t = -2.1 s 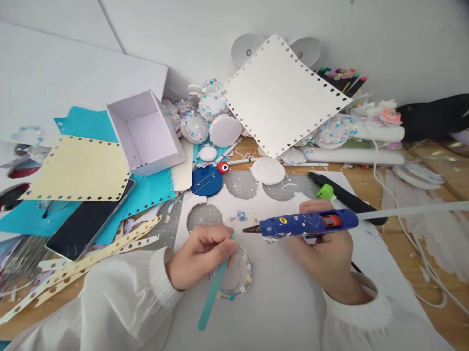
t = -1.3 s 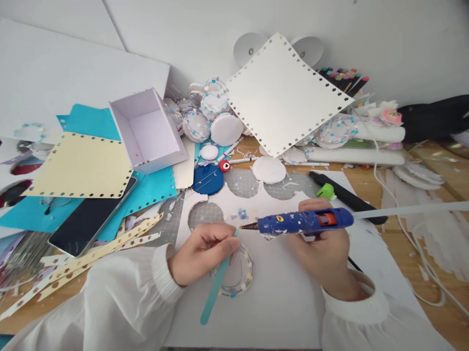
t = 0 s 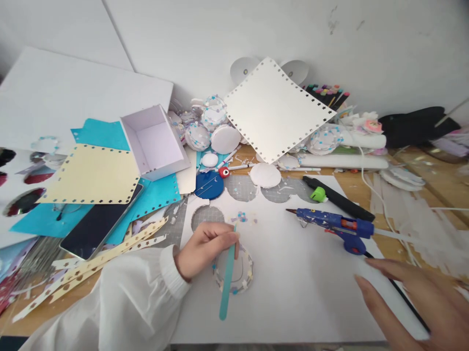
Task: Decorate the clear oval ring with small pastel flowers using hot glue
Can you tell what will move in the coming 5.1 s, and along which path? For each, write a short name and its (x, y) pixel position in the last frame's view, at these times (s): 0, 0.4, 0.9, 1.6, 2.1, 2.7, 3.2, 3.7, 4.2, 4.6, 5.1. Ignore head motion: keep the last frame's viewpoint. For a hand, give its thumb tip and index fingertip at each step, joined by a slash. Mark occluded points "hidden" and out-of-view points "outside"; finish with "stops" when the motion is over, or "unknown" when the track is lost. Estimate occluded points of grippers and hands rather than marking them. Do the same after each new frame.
teal tweezers: (229, 275) (229, 266) (296, 248) (279, 227) (271, 229) (269, 230) (267, 230) (264, 229) (261, 228) (267, 222) (278, 226)
small pale yellow flower: (237, 224) (228, 219) (255, 212) (243, 247) (240, 248) (238, 249) (238, 250) (238, 250) (238, 251) (240, 253) (246, 251)
left hand: (239, 234)/(235, 261) (231, 218)/(222, 242) (233, 221)/(239, 243) (233, 251)/(217, 271) (235, 254)/(217, 271) (234, 254)/(217, 270) (234, 256)/(213, 268) (234, 255)/(211, 261) (235, 257)/(216, 268) (239, 255)/(219, 271) (238, 250)/(211, 263)
right hand: (355, 286)/(369, 271) (243, 260)/(228, 254) (271, 231)/(269, 231) (266, 232)/(271, 235) (258, 233)/(263, 237) (257, 235)/(260, 238) (257, 235)/(260, 236) (254, 232)/(260, 236) (252, 230)/(258, 234) (260, 223)/(264, 228) (262, 223)/(274, 233)

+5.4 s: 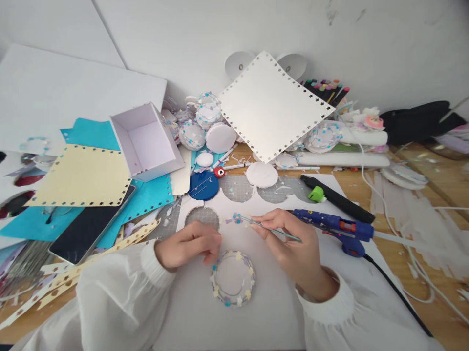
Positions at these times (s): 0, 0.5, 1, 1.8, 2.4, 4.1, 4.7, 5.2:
blue hot glue gun: (336, 225) (336, 225) (336, 225) (336, 225) (336, 225) hidden (296, 232) (284, 236)
teal tweezers: (271, 229) (279, 226) (267, 231) (270, 239) (270, 240) (199, 271) (207, 281) (207, 285)
small blue flower: (237, 216) (237, 216) (238, 221) (229, 232) (230, 233) (217, 223) (226, 232) (227, 238)
left hand: (226, 237)/(204, 268) (230, 261)/(211, 273) (228, 246)/(209, 267) (229, 236)/(230, 235) (231, 239)/(231, 241) (216, 240)/(204, 253) (221, 249)/(203, 257) (222, 257)/(199, 258)
right hand: (257, 227)/(266, 237) (266, 222)/(277, 228) (256, 226)/(261, 236) (256, 241)/(268, 243) (257, 240)/(270, 243) unknown

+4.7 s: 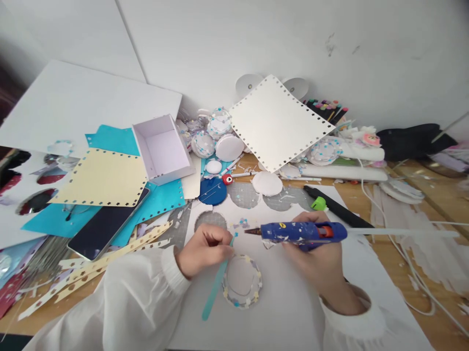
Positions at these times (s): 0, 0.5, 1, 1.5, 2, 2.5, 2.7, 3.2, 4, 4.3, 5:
blue hot glue gun: (302, 233) (293, 237) (293, 236) (291, 236) (334, 225) (331, 226) stops
teal tweezers: (218, 279) (218, 282) (218, 282) (218, 283) (218, 281) (220, 276) (225, 276) (230, 270) (281, 227) (269, 231) (266, 231)
small blue flower: (236, 234) (238, 240) (238, 239) (238, 239) (237, 237) (234, 229) (234, 226) (234, 222) (250, 250) (246, 257) (244, 255)
left hand: (232, 250)/(214, 257) (232, 258)/(211, 257) (232, 258)/(211, 255) (232, 258)/(211, 256) (234, 254)/(211, 255) (233, 245)/(225, 259) (235, 243)/(229, 259) (234, 233)/(214, 249) (236, 262)/(223, 275) (234, 265)/(226, 278) (234, 266)/(224, 276)
right hand: (287, 231)/(303, 226) (280, 240)/(293, 234) (281, 240)/(292, 234) (281, 240)/(293, 235) (318, 227)/(336, 223) unknown

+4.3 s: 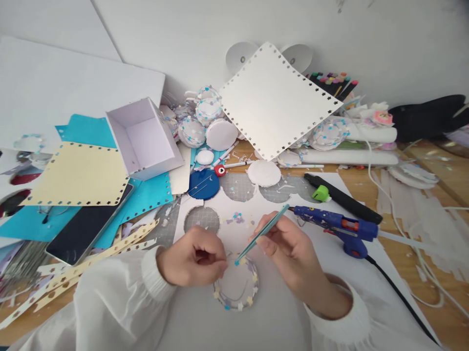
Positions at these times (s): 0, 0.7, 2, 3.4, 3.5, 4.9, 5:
teal tweezers: (264, 231) (261, 230) (260, 228) (268, 220) (264, 225) (283, 242) (281, 242)
left hand: (226, 268)/(217, 283) (226, 270)/(214, 281) (225, 270)/(210, 280) (225, 268)/(203, 274) (225, 268)/(202, 274) (229, 250)/(217, 266) (222, 224)/(224, 240)
right hand: (259, 235)/(259, 235) (257, 233)/(256, 234) (256, 231)/(254, 230) (263, 224)/(263, 223) (260, 227)/(262, 225) (269, 239)/(276, 239) (266, 241)/(272, 243)

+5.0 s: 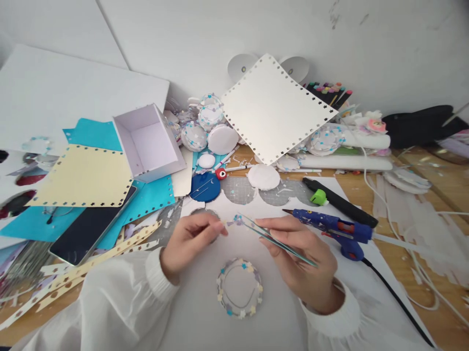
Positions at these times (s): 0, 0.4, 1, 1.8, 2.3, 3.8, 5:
teal tweezers: (279, 242) (270, 249) (277, 231) (276, 236) (285, 240) (280, 245) (280, 244)
small pale mint flower: hidden hidden hidden (247, 228) (242, 224) (232, 235) (234, 236)
left hand: (223, 225)/(224, 240) (231, 225)/(228, 230) (221, 220)/(231, 221) (223, 223)/(228, 225) (225, 225)/(231, 226) (230, 238)/(234, 239) (232, 238)/(234, 241)
right hand: (265, 242)/(271, 242) (260, 247)/(262, 247) (266, 233)/(270, 233) (265, 239)/(268, 239) (271, 241)/(281, 243) (268, 249)/(280, 250) (268, 244)/(279, 248)

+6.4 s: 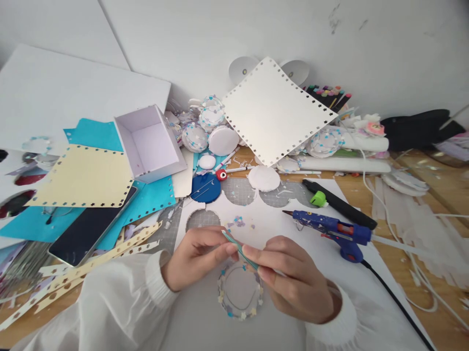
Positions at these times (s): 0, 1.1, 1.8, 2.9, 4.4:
blue hot glue gun: (333, 227) (333, 227) (302, 220) (292, 228) (290, 229)
teal tweezers: (242, 251) (208, 262) (211, 274) (213, 281) (215, 281)
small pale mint flower: (223, 231) (221, 219) (226, 229) (230, 234) (232, 229)
left hand: (238, 245)/(237, 268) (220, 233)/(212, 249) (228, 242)/(214, 259) (234, 250)/(213, 267) (229, 251)/(213, 266)

